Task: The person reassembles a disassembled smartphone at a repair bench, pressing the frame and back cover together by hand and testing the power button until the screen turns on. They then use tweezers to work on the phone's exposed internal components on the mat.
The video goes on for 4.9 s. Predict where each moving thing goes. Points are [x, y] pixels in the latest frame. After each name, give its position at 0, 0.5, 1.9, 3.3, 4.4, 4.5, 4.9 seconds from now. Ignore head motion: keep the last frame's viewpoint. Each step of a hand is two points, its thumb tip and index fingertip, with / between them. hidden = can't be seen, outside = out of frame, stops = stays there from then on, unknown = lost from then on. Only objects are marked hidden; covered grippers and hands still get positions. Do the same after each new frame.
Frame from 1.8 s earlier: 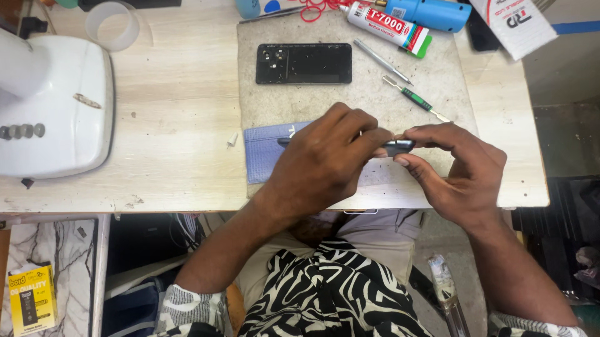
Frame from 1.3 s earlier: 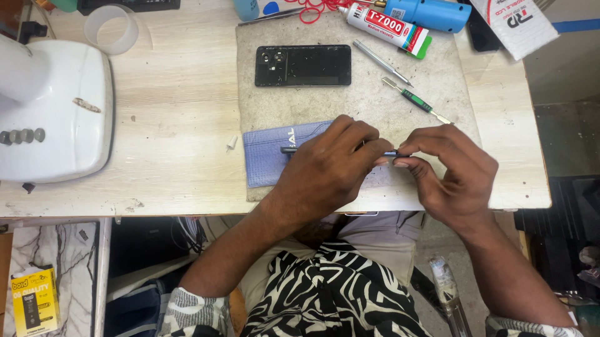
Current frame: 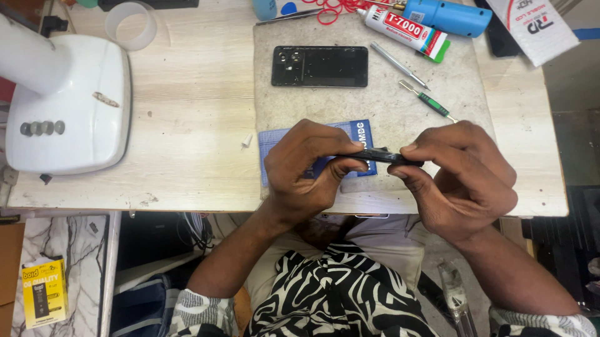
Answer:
smartphone with HD-labelled screen: [375, 156] [343, 149] [286, 148] [337, 152] [354, 172] [347, 165] [361, 163]
left hand: [365, 163]/[354, 144] [349, 162]/[337, 140] [273, 142]/[261, 129] [331, 168]/[317, 142] [343, 204]/[344, 164] [341, 201]/[338, 151] [364, 215]/[362, 152]
right hand: [392, 166]/[412, 143] [351, 154]/[363, 134] [305, 170]/[313, 135] [351, 158]/[358, 139] [366, 155]/[361, 143] [359, 158]/[350, 140] [356, 195]/[341, 136]

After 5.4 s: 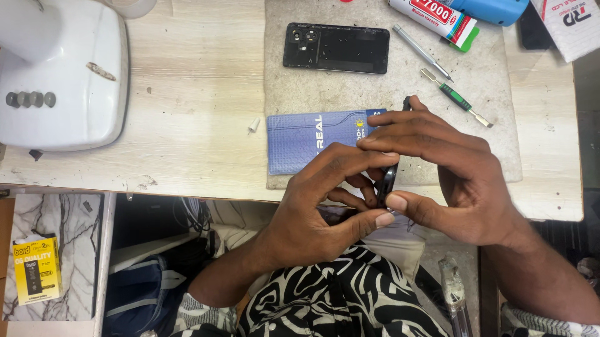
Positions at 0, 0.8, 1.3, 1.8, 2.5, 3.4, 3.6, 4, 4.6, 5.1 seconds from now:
smartphone with HD-labelled screen: [390, 167] [386, 171] [390, 189] [386, 190] [380, 193] [386, 196] [385, 196] [388, 198] [385, 193] [382, 196]
left hand: [388, 221]/[392, 157] [335, 217]/[325, 168] [391, 239]/[343, 153] [382, 249]/[342, 157] [377, 246]/[339, 157] [384, 248]/[352, 159] [382, 250]/[350, 160] [382, 250]/[351, 163] [380, 244]/[350, 158] [373, 245]/[346, 159]
right hand: [391, 203]/[374, 149] [415, 159]/[443, 107] [414, 208]/[453, 127] [447, 223]/[456, 146] [431, 220]/[448, 155] [420, 215]/[451, 150] [436, 236]/[456, 158] [450, 225]/[459, 159] [446, 226]/[461, 159] [440, 237]/[444, 181]

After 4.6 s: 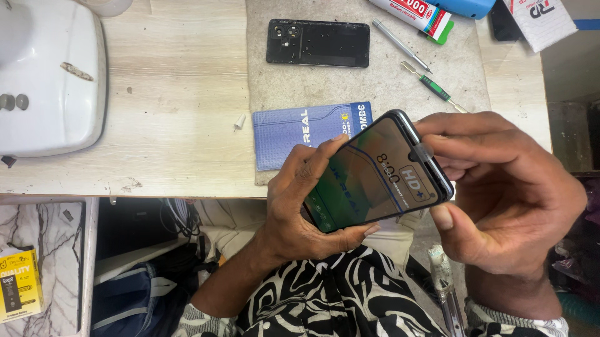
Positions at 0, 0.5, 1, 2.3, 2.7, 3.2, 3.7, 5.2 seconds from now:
smartphone with HD-labelled screen: [374, 173] [371, 175] [388, 183] [380, 175] [381, 145] [370, 89] [361, 133] [366, 129]
left hand: [371, 228]/[338, 141] [365, 228]/[334, 142] [381, 237]/[355, 149] [380, 235]/[348, 141] [379, 199]/[342, 113] [390, 136]/[332, 65] [301, 83]/[377, 90] [308, 88]/[366, 89]
right hand: [434, 197]/[445, 132] [429, 207]/[431, 154] [472, 217]/[458, 123] [444, 203]/[443, 125] [439, 162]/[448, 85] [385, 104]/[399, 94] [386, 122]/[389, 106] [380, 115]/[385, 101]

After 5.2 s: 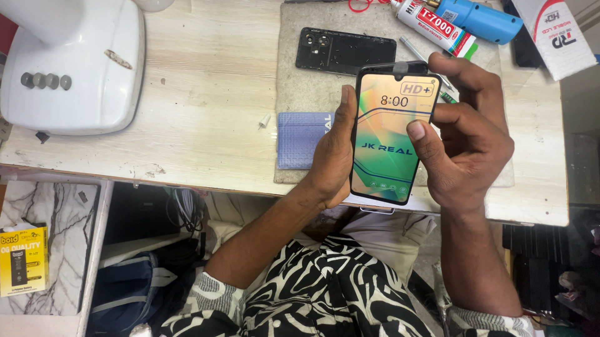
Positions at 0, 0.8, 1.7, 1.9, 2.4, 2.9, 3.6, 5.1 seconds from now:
smartphone with HD-labelled screen: [392, 136] [389, 129] [375, 114] [376, 114] [376, 118] [371, 114] [408, 133] [409, 136]
left hand: [341, 94]/[392, 101] [339, 98]/[381, 96] [326, 81]/[395, 87] [328, 79]/[395, 83] [328, 86]/[399, 91] [306, 77]/[396, 80] [330, 90]/[424, 91] [340, 97]/[445, 112]
right hand: [410, 123]/[415, 111] [409, 123]/[412, 112] [386, 115]/[411, 77] [385, 109]/[410, 74] [385, 115]/[397, 86] [427, 178]/[450, 154] [447, 202]/[475, 187] [425, 244]/[443, 212]

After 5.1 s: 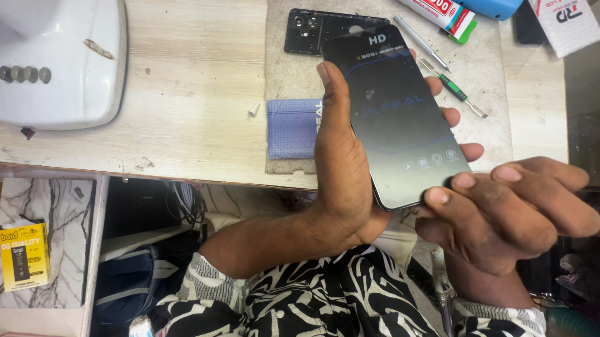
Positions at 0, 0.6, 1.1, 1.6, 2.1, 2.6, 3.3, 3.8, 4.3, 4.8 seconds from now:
smartphone with HD-labelled screen: [392, 114] [383, 105] [384, 108] [389, 110] [396, 116] [392, 126] [389, 140] [370, 157] [387, 204] [384, 205]
left hand: [315, 73]/[431, 87] [320, 91]/[417, 87] [307, 119]/[419, 101] [324, 108]/[409, 83] [364, 159]/[403, 78] [374, 191]/[371, 64] [404, 226]/[356, 74] [353, 236]/[358, 83] [349, 247]/[397, 169] [345, 244]/[394, 163]
right hand: [410, 228]/[429, 194] [403, 208]/[421, 216] [407, 221]/[408, 228] [428, 198]/[445, 201] [416, 203]/[449, 205] [420, 204]/[441, 207] [416, 188]/[445, 188] [389, 214]/[408, 198] [356, 248]/[384, 145] [363, 231]/[369, 186]

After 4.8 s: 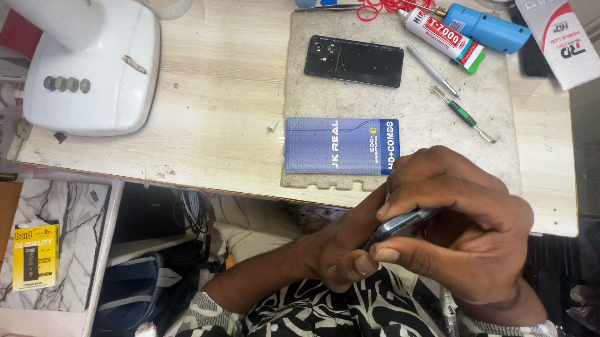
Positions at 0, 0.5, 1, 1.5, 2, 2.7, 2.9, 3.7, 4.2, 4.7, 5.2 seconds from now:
smartphone with HD-labelled screen: [401, 227] [405, 226] [403, 226] [380, 232] [387, 236] [393, 230] [393, 230] [385, 222] [393, 216] [395, 219] [357, 137]
left hand: [363, 260]/[408, 187] [362, 256]/[410, 192] [358, 246]/[413, 230] [328, 215]/[403, 232] [332, 216]/[408, 232] [338, 220]/[414, 239] [339, 220]/[413, 239] [333, 213]/[409, 216] [359, 212]/[407, 206] [360, 212]/[410, 203] [304, 112]/[389, 130]
right hand: [384, 249]/[390, 208] [386, 244]/[389, 210] [402, 225]/[396, 202] [424, 217]/[404, 181] [439, 213]/[419, 190] [454, 201]/[424, 180] [458, 199]/[425, 181] [438, 191]/[413, 175] [386, 207]/[395, 174] [399, 202]/[400, 190] [383, 206]/[417, 106]

